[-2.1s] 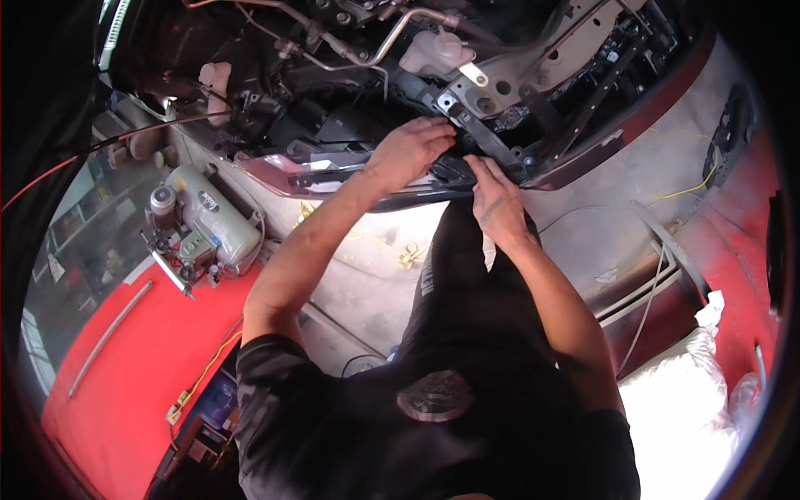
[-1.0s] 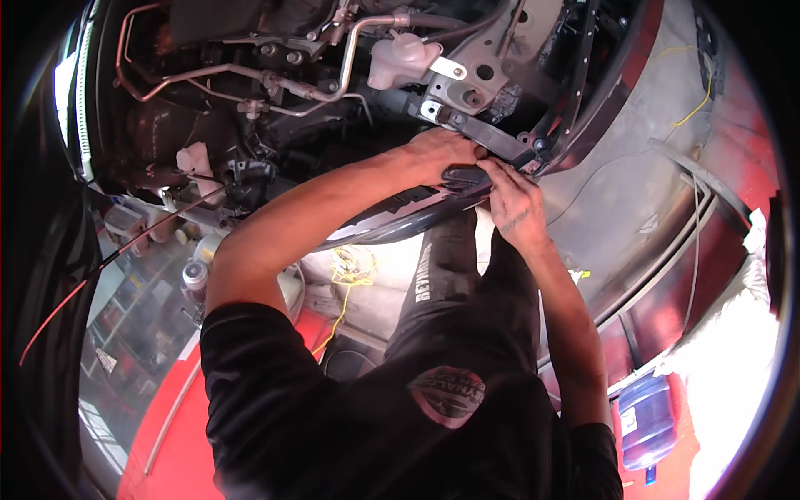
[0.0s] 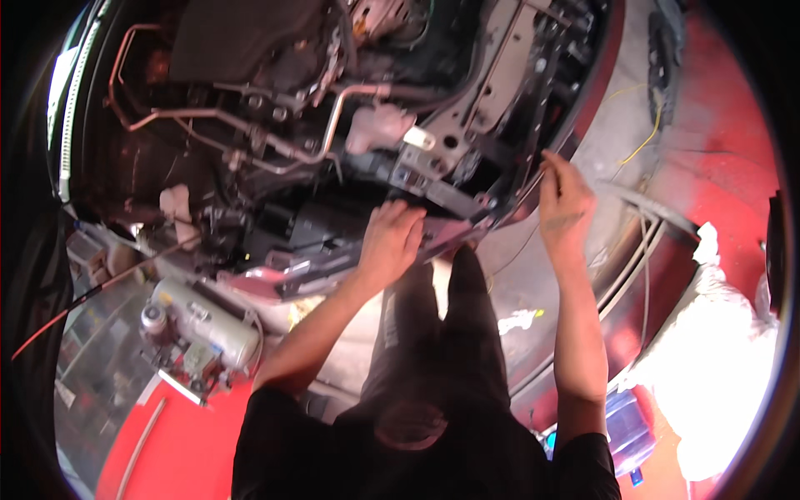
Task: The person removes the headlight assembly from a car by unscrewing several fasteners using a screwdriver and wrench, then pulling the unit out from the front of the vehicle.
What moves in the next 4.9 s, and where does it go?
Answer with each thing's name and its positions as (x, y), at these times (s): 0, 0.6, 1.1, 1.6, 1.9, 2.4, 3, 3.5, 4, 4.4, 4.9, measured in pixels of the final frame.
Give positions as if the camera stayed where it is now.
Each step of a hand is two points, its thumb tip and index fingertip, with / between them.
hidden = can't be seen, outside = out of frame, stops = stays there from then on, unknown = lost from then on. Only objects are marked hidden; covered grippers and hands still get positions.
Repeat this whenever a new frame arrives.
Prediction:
T-handle socket wrench: hidden hidden hidden (586, 255) (495, 253) (477, 246) (479, 242) (486, 250) (482, 253) (483, 232) (482, 237)
left hand: (423, 225)/(425, 214) (423, 227)/(430, 212) (421, 230)/(426, 217) (425, 215)/(423, 217) (424, 222)/(421, 214) (425, 203)/(426, 209) (437, 204)/(443, 207) (434, 208)/(444, 203) (427, 205)/(428, 200) (434, 222)/(445, 210) (429, 207)/(435, 213)
right hand: (549, 174)/(546, 154) (526, 20)/outside outside/(562, 2) (654, 284)/(658, 267) (519, 284)/(527, 275) (487, 272)/(496, 261) (489, 267)/(501, 258) (496, 279)/(496, 262) (489, 291)/(479, 253) (494, 280)/(488, 231) (490, 284)/(487, 239)

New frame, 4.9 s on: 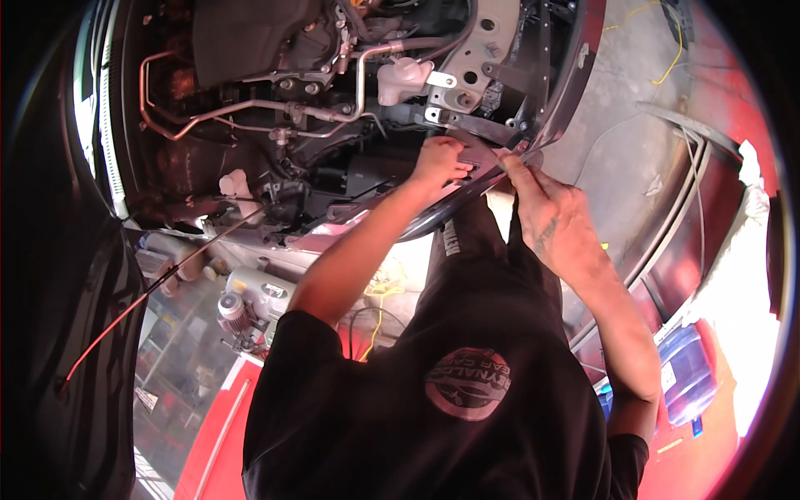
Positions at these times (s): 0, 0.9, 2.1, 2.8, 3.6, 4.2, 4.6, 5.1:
T-handle socket wrench: (512, 160) (511, 151) (518, 166) (519, 173) (520, 160) (477, 145) (449, 179) (440, 168)
left hand: (461, 145)/(469, 150) (468, 143)/(481, 140) (472, 143)/(478, 140) (476, 160)/(477, 155) (481, 149)/(488, 141) (489, 156)/(483, 151) (467, 148)/(464, 142) (462, 143)/(462, 142)
right hand: (524, 199)/(509, 155) (514, 214)/(487, 186) (527, 203)/(526, 199) (527, 214)/(529, 207) (513, 204)/(512, 195) (491, 193)/(470, 183) (508, 169)/(489, 145) (482, 166)/(473, 134)

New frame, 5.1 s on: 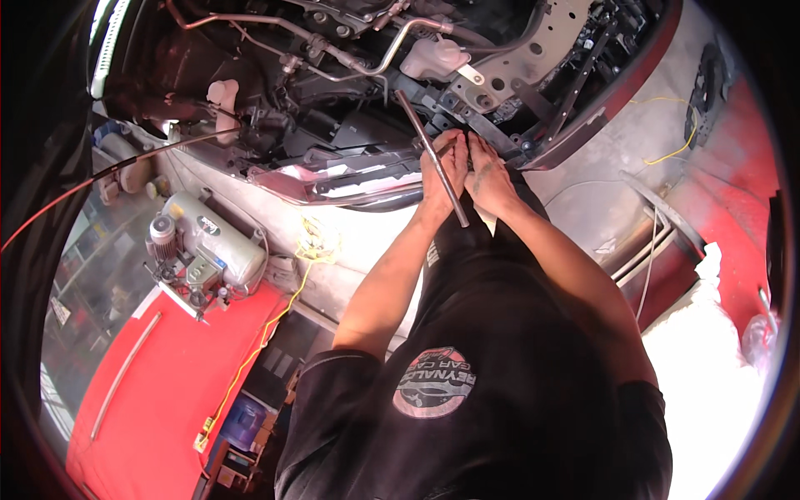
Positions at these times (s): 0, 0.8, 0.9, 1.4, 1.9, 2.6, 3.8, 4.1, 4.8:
T-handle socket wrench: (430, 152) (356, 164) (305, 175) (362, 146) (259, 39) outside hidden hidden hidden
left hand: (461, 138)/(460, 137) (426, 134)/(431, 134) (400, 140)/(411, 138) (387, 183)/(382, 175) (286, 86)/(283, 83) outside (460, 168)/(461, 150) (471, 178)/(467, 155) (474, 182)/(470, 157)
right hand: (469, 166)/(471, 135) (473, 171)/(471, 138) (474, 170)/(472, 138) (477, 174)/(475, 135) (472, 173)/(471, 136) (469, 173)/(470, 136) (484, 151)/(480, 143) (485, 153)/(479, 151) (532, 139)/(528, 136)

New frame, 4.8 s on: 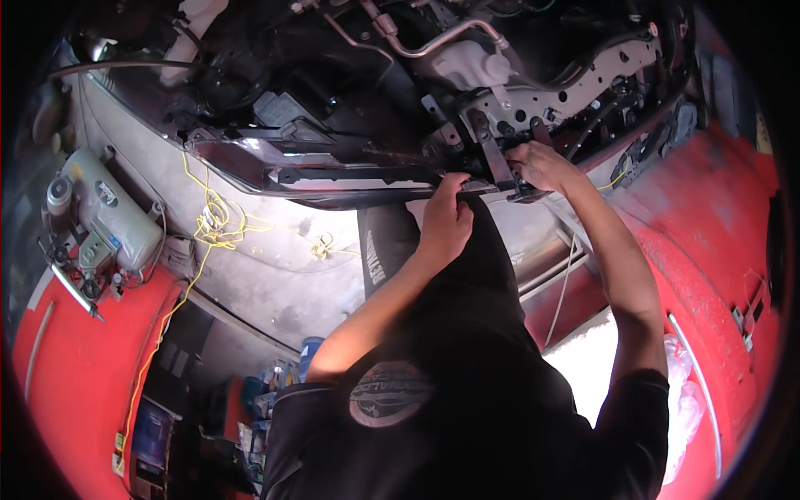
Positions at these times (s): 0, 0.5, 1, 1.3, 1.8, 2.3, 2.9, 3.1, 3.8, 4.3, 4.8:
car headlight assembly: (331, 169) (352, 170) (344, 171) (334, 167) (349, 177) (347, 175) (349, 175) (345, 180) (334, 170) (336, 171) (325, 162)
left hand: (462, 203)/(465, 176) (451, 149)/(445, 167) (441, 164)/(445, 170) (442, 173)/(446, 164) (439, 171)/(445, 161) (440, 172)/(448, 160) (455, 170)/(447, 163) (446, 169)/(440, 163) (459, 164)/(453, 156) (437, 167)/(443, 161) (434, 160)/(442, 151)
right hand: (517, 170)/(510, 165) (489, 178)/(491, 168) (465, 188)/(458, 162) (471, 187)/(465, 169) (471, 188)/(467, 172) (469, 185)/(469, 168) (470, 191)/(471, 175) (470, 190)/(470, 175) (473, 189)/(472, 176) (474, 188)/(470, 173) (468, 186)/(471, 162)

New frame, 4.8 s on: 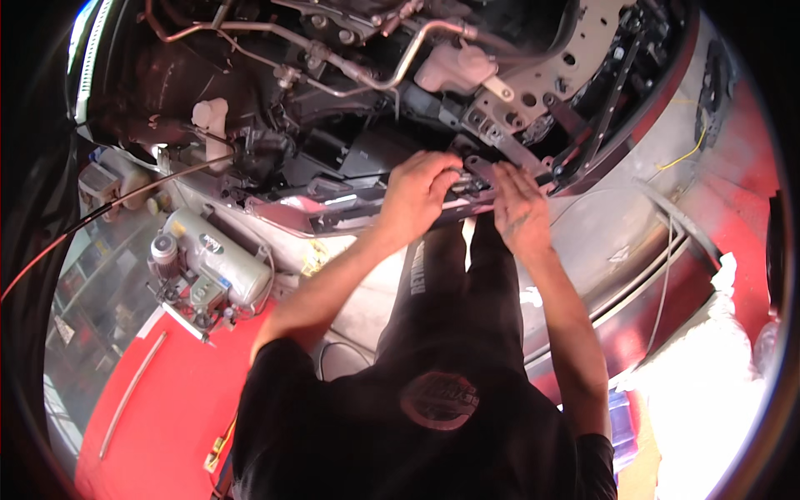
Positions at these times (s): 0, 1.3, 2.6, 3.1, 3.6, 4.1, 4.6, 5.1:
car headlight assembly: (362, 200) (345, 209) stops
small bent metal wrench: hidden (365, 202) (365, 202) (379, 183) (356, 207) (308, 272) hidden hidden
left hand: (450, 176)/(455, 164) (393, 200)/(394, 200) (375, 253)/(375, 246) (403, 245)/(406, 240) (385, 253)/(388, 248) (350, 280)/(356, 272) (266, 214)/(264, 201) (256, 181)/(252, 180)
right hand: (505, 191)/(499, 165) (517, 250)/(517, 245) (294, 256)/(286, 252) (385, 186)/(386, 182) (359, 213)/(362, 208) (321, 274)/(326, 268) (281, 194)/(260, 181) (290, 179)/(267, 165)

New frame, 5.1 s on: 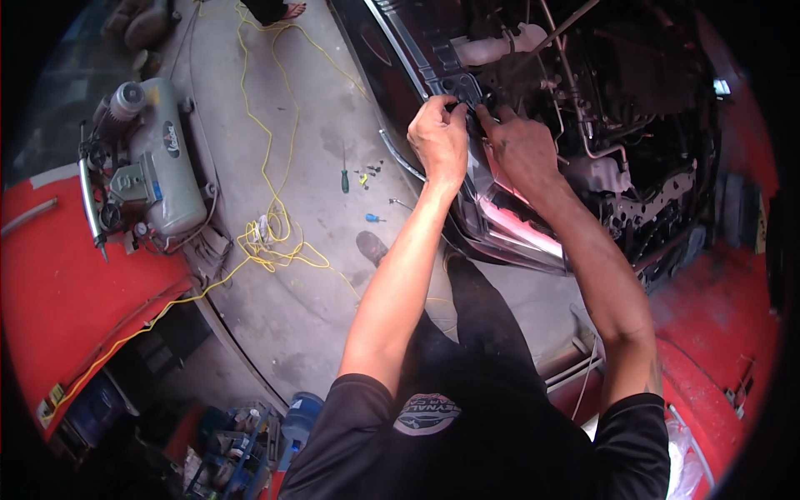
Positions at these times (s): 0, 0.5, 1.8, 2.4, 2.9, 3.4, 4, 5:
small bent metal wrench: hidden hidden hidden hidden (393, 245) (392, 203) (389, 194) (389, 194)
left hand: (461, 109)/(452, 103) (460, 106)/(455, 95) (458, 104)/(455, 94) (454, 87)/(453, 72) (372, 232)/(370, 230) (376, 205)/(372, 202) (413, 244)/(413, 235) (475, 177)/(440, 170)
right hand: (496, 140)/(481, 110) (492, 134)/(483, 107) (489, 132)/(473, 104) (494, 122)/(478, 96) (408, 259)/(400, 252) (397, 211)/(399, 203) (512, 251)/(526, 223) (546, 207)/(546, 159)

